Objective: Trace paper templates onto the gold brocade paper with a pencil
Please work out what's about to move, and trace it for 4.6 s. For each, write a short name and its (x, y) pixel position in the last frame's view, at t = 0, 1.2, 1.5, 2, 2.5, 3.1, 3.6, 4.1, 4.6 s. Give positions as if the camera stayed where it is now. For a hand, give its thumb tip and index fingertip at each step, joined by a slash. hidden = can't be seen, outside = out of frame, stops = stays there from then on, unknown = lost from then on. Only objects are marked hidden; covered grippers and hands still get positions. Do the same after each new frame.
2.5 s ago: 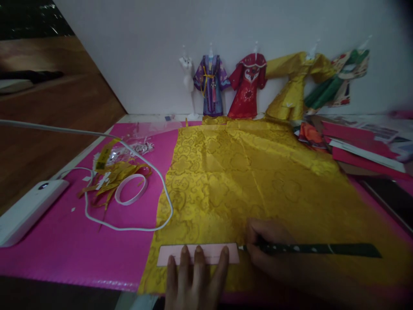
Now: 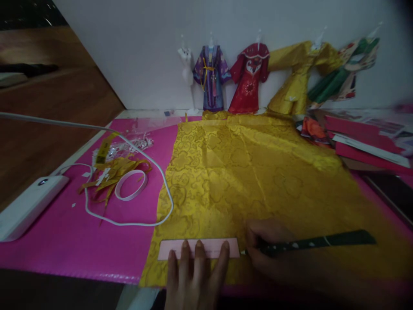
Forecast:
dark green patterned pen: (308, 244) hidden hidden (173, 211) (165, 216) (164, 220) (164, 216) (164, 208) (163, 205)
left hand: (206, 269)/(226, 245) (224, 268)/(227, 245) (229, 265)/(227, 244) (224, 260)/(219, 242) (232, 260)/(232, 239) (229, 254)/(228, 241) (227, 258)/(220, 243) (233, 258)/(230, 246) (231, 255)/(227, 245)

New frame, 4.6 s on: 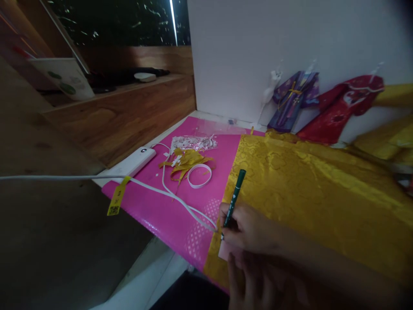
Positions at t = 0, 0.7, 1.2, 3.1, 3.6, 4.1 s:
dark green patterned pen: (233, 203) (240, 202) (240, 204) (230, 215) (229, 207) (228, 205)
right hand: (226, 232)/(228, 231) (228, 231)/(229, 229) (227, 231)/(228, 229) (226, 249)/(227, 246) (226, 241)/(226, 237) (226, 235)/(227, 233)

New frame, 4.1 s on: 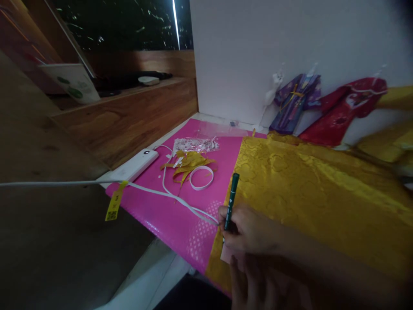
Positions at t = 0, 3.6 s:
dark green patterned pen: (230, 207) outside
left hand: (290, 283)/(279, 277) (262, 300)/(269, 269)
right hand: (228, 237)/(229, 235) (328, 288)/(301, 277)

